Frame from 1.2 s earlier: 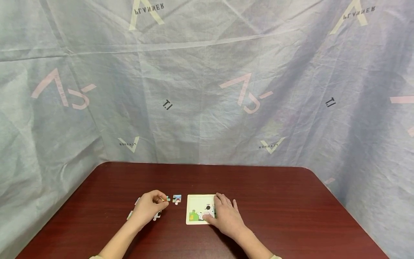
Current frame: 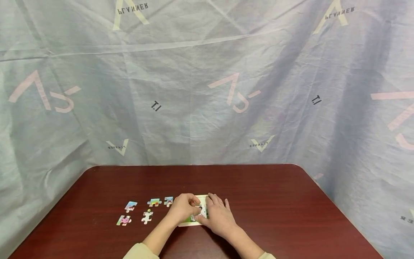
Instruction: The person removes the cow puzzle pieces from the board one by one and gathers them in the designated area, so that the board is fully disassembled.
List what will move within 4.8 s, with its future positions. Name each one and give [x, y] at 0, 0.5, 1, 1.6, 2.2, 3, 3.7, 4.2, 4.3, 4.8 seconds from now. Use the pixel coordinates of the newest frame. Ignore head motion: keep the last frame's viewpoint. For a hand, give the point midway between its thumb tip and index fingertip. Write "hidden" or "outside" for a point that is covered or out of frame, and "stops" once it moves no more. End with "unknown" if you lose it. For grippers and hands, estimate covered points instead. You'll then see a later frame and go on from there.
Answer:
black-spotted cow puzzle piece: [202, 209] [203, 209] [202, 208] [201, 207] [185, 208] [168, 213] [164, 215] hidden hidden hidden
left hand: [202, 208] [203, 209] [202, 206] [201, 202] [185, 206] [166, 209] [165, 208] [176, 211] [178, 212] [188, 216]

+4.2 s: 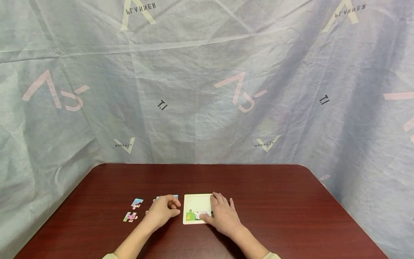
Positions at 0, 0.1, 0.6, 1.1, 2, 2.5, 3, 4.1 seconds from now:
green and yellow corner puzzle piece: [191, 216] [191, 216] [191, 216] [191, 215] [189, 215] [182, 215] [168, 216] [139, 227]
left hand: [181, 209] [183, 210] [193, 214] [194, 214] [191, 208] [183, 209] [170, 210] [142, 220]

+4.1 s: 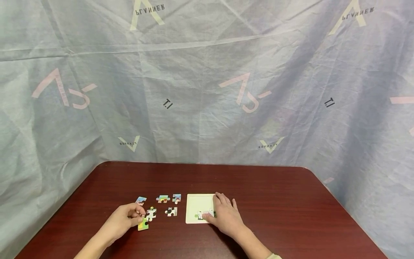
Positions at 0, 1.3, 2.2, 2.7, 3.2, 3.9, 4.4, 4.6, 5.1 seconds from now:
green and yellow corner puzzle piece: [143, 224] [126, 229] stops
left hand: [146, 218] [137, 212] [178, 208] [198, 213] [202, 217] [202, 216] [203, 215] [203, 214] [194, 212]

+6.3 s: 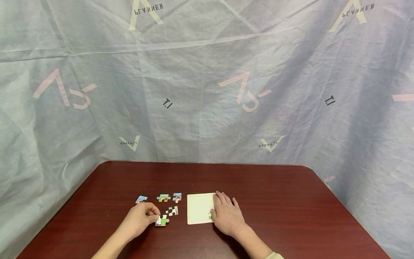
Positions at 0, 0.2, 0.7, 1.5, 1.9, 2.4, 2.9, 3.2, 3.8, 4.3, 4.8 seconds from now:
cow-legs and grass edge puzzle piece: [162, 222] [156, 223] [149, 226] stops
white and green corner puzzle piece: [210, 214] [210, 214] [210, 214] [210, 214] [210, 214] [210, 214] [210, 214] [208, 213] [208, 212] [201, 212] [189, 212]
left hand: [160, 217] [155, 219] [149, 221] [160, 216] [175, 215] [199, 213] [207, 214] [207, 214] [208, 211] [201, 210] [189, 211]

